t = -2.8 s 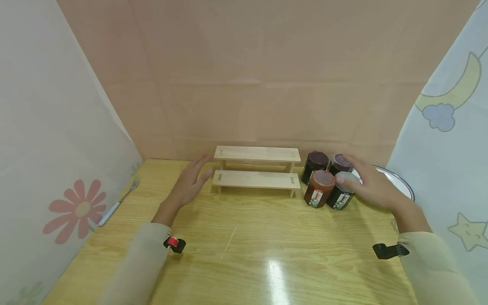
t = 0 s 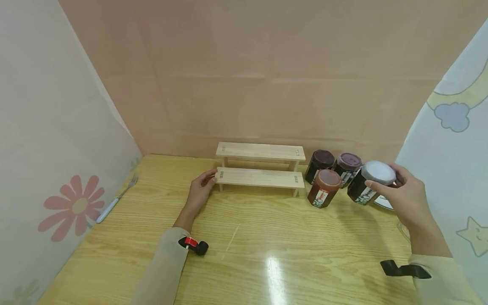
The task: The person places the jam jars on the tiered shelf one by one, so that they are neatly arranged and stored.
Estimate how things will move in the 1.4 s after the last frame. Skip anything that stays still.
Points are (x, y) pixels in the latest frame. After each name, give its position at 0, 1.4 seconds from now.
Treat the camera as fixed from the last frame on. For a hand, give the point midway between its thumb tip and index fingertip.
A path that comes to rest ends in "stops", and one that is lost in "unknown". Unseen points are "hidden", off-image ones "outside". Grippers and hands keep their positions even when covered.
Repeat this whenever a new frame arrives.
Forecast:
dark jam jar with pale blue lid: (371, 182) (320, 153)
right hand: (383, 173) (329, 140)

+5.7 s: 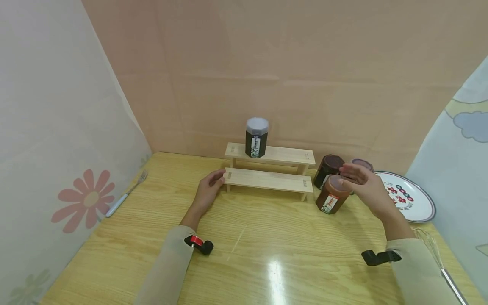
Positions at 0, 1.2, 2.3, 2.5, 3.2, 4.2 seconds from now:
red jam jar: (333, 195) (334, 194) (338, 194) (339, 186) (328, 168) (306, 151)
right hand: (348, 174) (345, 186) (348, 185) (351, 177) (339, 156) (312, 138)

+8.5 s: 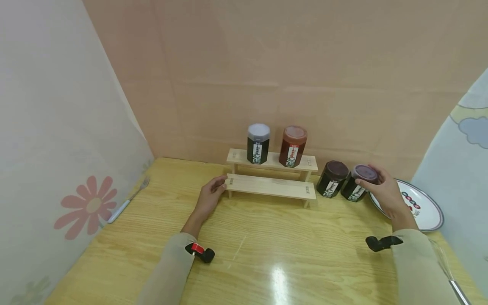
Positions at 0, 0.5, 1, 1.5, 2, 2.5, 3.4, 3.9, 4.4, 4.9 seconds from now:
dark jam jar with purple lid: (359, 183) (359, 184) (358, 184) (364, 181) (370, 178) (353, 181) (294, 186) (276, 182) (266, 178) (265, 179)
right hand: (371, 172) (369, 175) (370, 175) (375, 172) (382, 169) (363, 171) (299, 176) (280, 172) (269, 168) (275, 169)

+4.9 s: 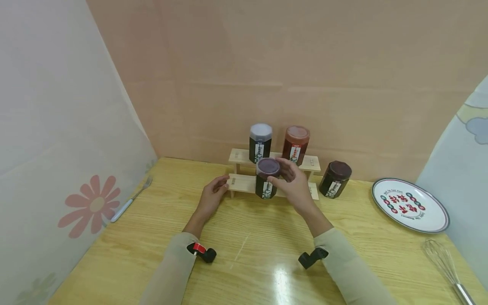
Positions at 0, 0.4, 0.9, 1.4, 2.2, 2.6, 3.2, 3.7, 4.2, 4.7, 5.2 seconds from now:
dark jam jar with purple lid: (267, 179) (267, 178) (262, 176) (259, 174) stops
right hand: (277, 169) (276, 169) (271, 167) (268, 164) (267, 163) (286, 163) (344, 160) (354, 163) (351, 168) (346, 169) (345, 170)

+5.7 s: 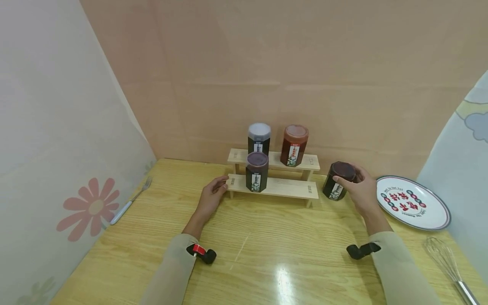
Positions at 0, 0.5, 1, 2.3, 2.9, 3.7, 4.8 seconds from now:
dark jam jar with maroon lid: (339, 180) (341, 181) (340, 180) (301, 182) (300, 181) (298, 180) (292, 176)
right hand: (348, 171) (351, 171) (350, 170) (308, 171) (308, 171) (312, 171) (303, 166)

